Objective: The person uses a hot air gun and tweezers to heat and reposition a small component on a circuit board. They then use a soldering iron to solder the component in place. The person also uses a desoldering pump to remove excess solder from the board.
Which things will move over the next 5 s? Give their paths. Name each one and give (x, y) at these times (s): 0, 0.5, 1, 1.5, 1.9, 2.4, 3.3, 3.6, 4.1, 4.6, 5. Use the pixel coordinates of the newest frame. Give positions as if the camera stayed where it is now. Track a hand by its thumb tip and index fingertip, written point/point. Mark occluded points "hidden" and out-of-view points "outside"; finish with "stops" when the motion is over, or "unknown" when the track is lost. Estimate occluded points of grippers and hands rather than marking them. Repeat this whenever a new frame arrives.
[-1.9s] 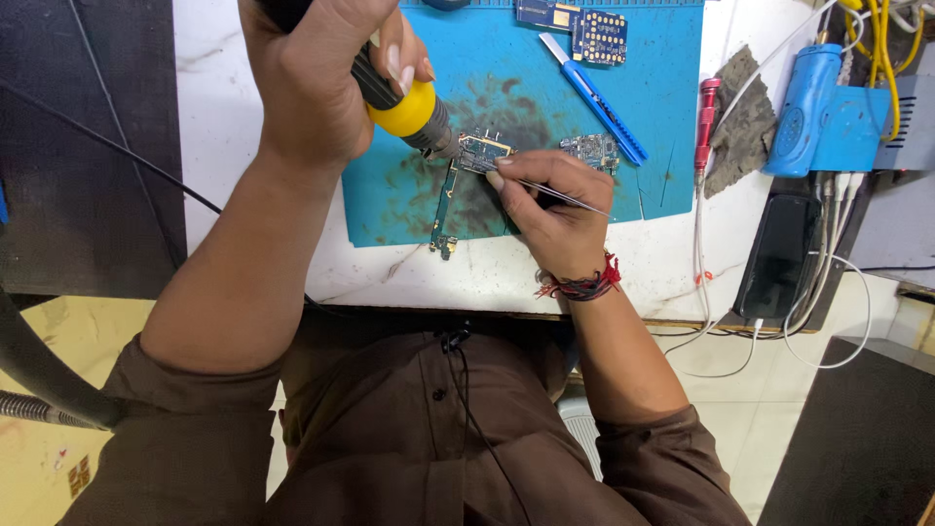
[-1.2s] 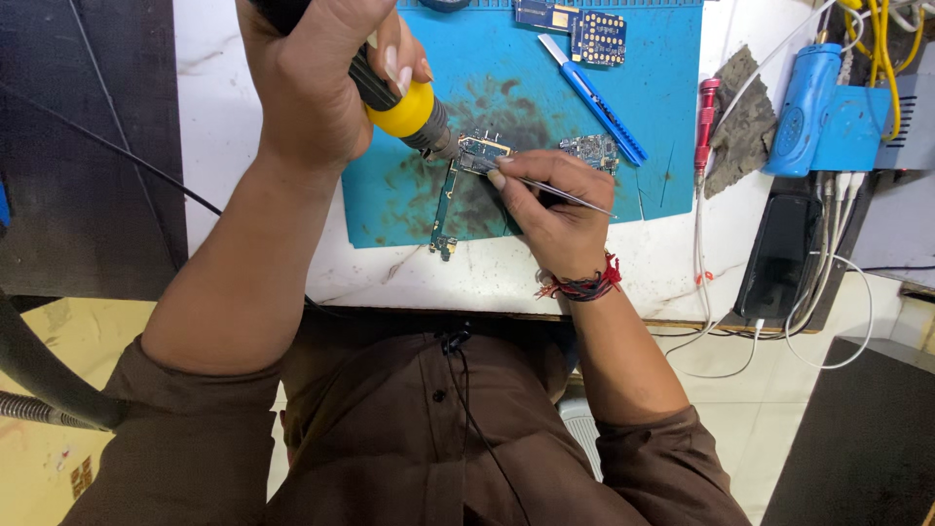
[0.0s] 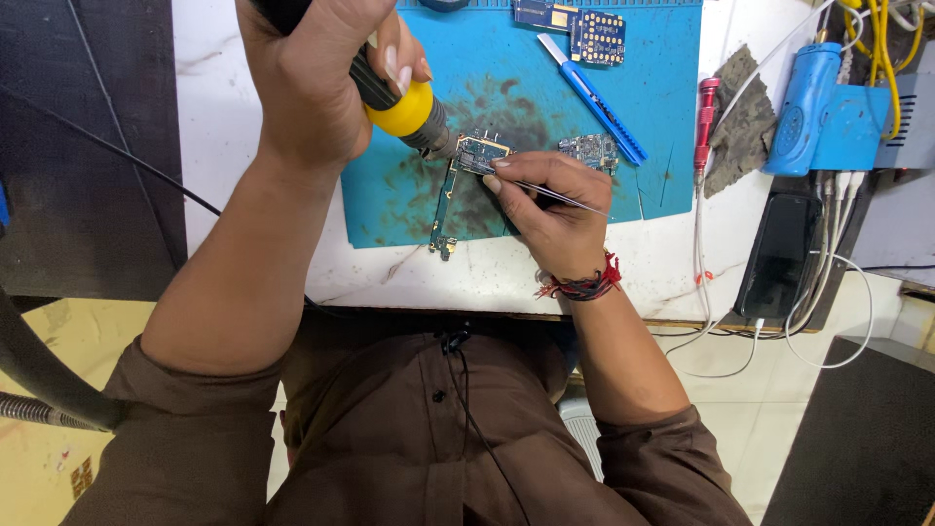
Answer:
left hand: outside/(384, 60) outside/(382, 62) outside/(381, 61) outside/(389, 45) outside/(387, 38) stops

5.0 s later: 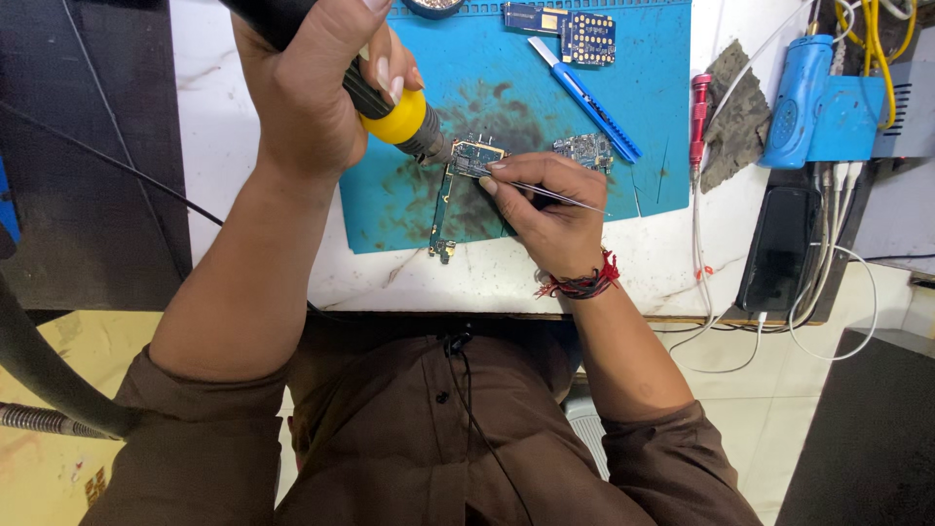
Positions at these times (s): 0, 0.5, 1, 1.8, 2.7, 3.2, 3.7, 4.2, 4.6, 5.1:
black and yellow hot air gun: (364, 88) (362, 87) (362, 85) (350, 90) outside outside outside hidden hidden hidden
metal tweezers: (536, 190) (535, 188) (541, 187) (566, 164) (561, 204) (585, 195) (477, 231) (553, 225) (545, 229) (540, 230)
left hand: outside/(379, 45) outside/(377, 45) outside/(376, 48) outside/(349, 63) outside outside/(91, 319) (378, 250)/(367, 246) (440, 206)/(450, 125) (447, 209)/(452, 130) (475, 217)/(455, 158)
right hand: (489, 184)/(494, 170) (489, 184)/(495, 170) (490, 180)/(497, 165) (524, 147)/(533, 137) (512, 190)/(527, 173) (559, 181)/(560, 150) (448, 234)/(463, 217) (537, 229)/(556, 173) (531, 216)/(541, 180) (513, 215)/(530, 190)

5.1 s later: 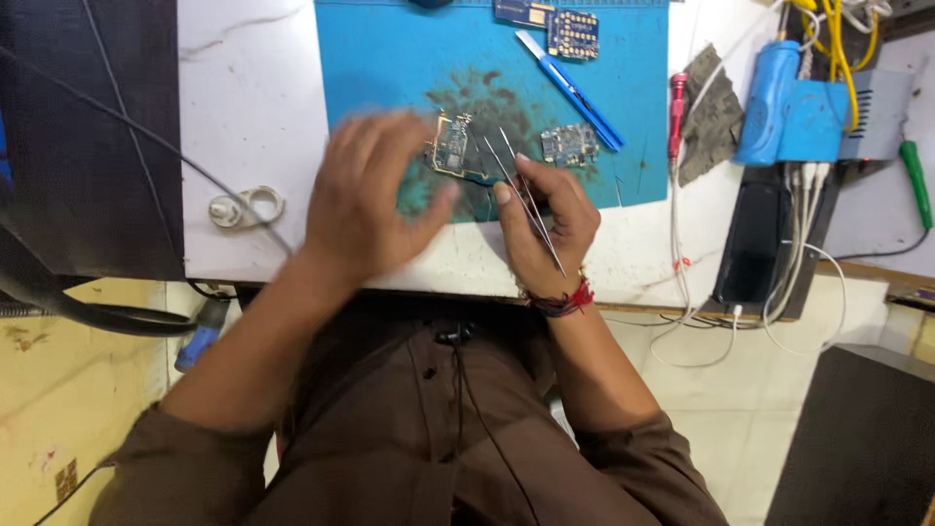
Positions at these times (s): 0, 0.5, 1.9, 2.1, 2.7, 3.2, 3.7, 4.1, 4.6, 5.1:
L-shaped green circuit board: (454, 153) (456, 124) stops
left hand: (465, 181)/(447, 119) (542, 493)/(561, 476) (438, 191)/(446, 166) stops
right hand: (504, 190)/(520, 164) (503, 179)/(515, 158) (482, 189)/(489, 177) stops

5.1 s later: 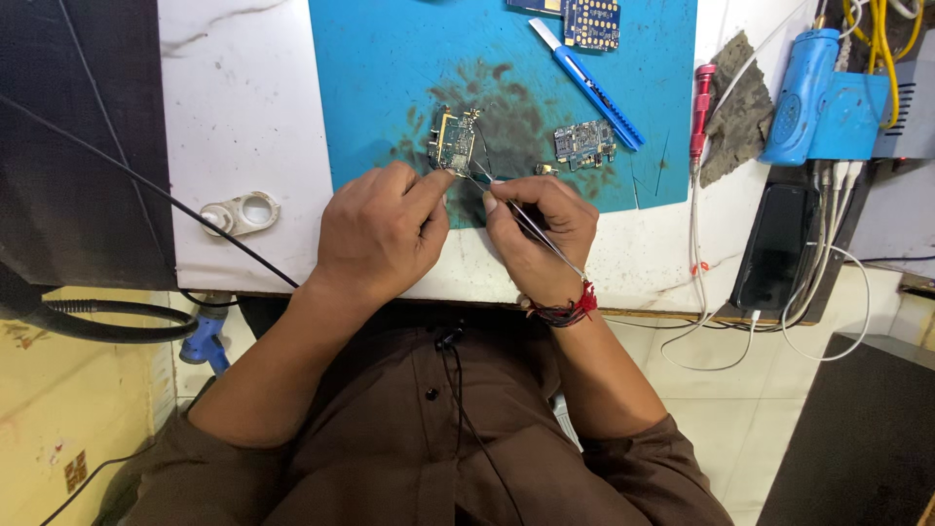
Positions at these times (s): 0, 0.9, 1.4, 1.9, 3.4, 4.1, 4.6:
metal tweezers: (527, 222) (529, 214) (370, 344) outside (387, 188) stops
left hand: (439, 199)/(449, 175) (448, 203)/(455, 172) (330, 262)/(326, 250) outside (440, 197)/(427, 187) stops
right hand: (494, 199)/(498, 188) (501, 193)/(521, 182) (417, 275)/(382, 242) outside (488, 259)/(507, 259) (480, 264)/(499, 264) (480, 264)/(498, 266)

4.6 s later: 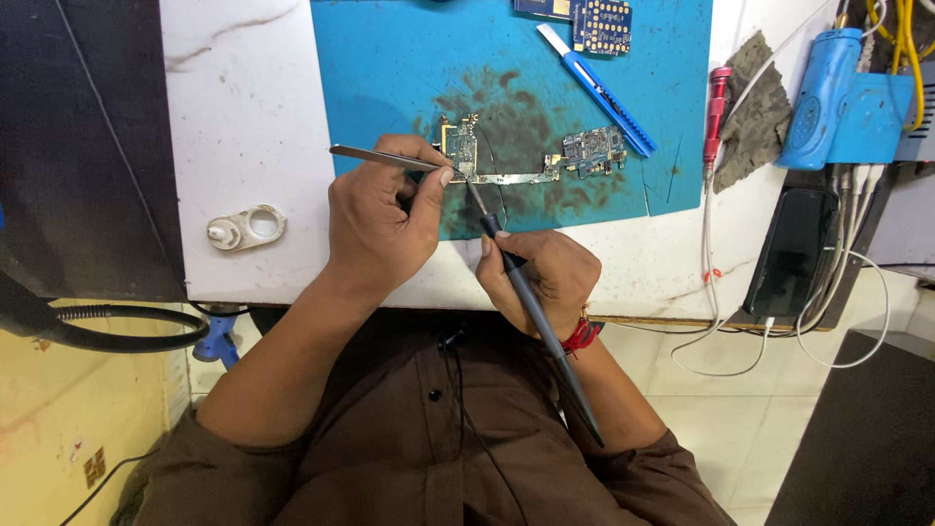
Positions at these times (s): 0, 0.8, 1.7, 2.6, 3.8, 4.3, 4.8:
metal tweezers: (392, 159) (391, 158) (392, 157) (388, 155) (269, 457) (215, 307) (185, 280)
small white plastic holder: (245, 228) (245, 228) (245, 228) (245, 228) (245, 228) (245, 228) (155, 240)
left hand: (448, 168)/(436, 160) (448, 168)/(435, 160) (447, 168)/(434, 160) (444, 167)/(432, 158) (341, 433)/(308, 424) (296, 292)/(280, 284) (263, 249)/(234, 240)

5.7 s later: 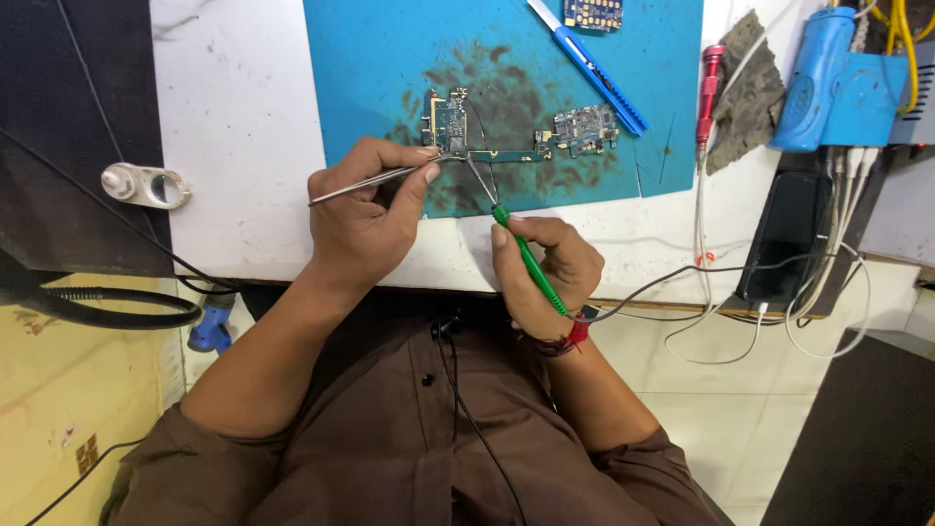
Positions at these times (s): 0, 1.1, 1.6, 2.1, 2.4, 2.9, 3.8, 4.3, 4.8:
green soldering iron: (523, 251) (527, 250) (527, 250) (528, 250) (527, 249) (525, 250) (534, 182) (538, 207) (545, 241)
right hand: (507, 228)/(518, 223) (505, 225)/(520, 224) (506, 225)/(519, 226) (505, 224)/(518, 223) (504, 223)/(517, 224) (503, 224)/(516, 225) (509, 179)/(507, 147) (523, 221)/(537, 171) (514, 224)/(529, 215)

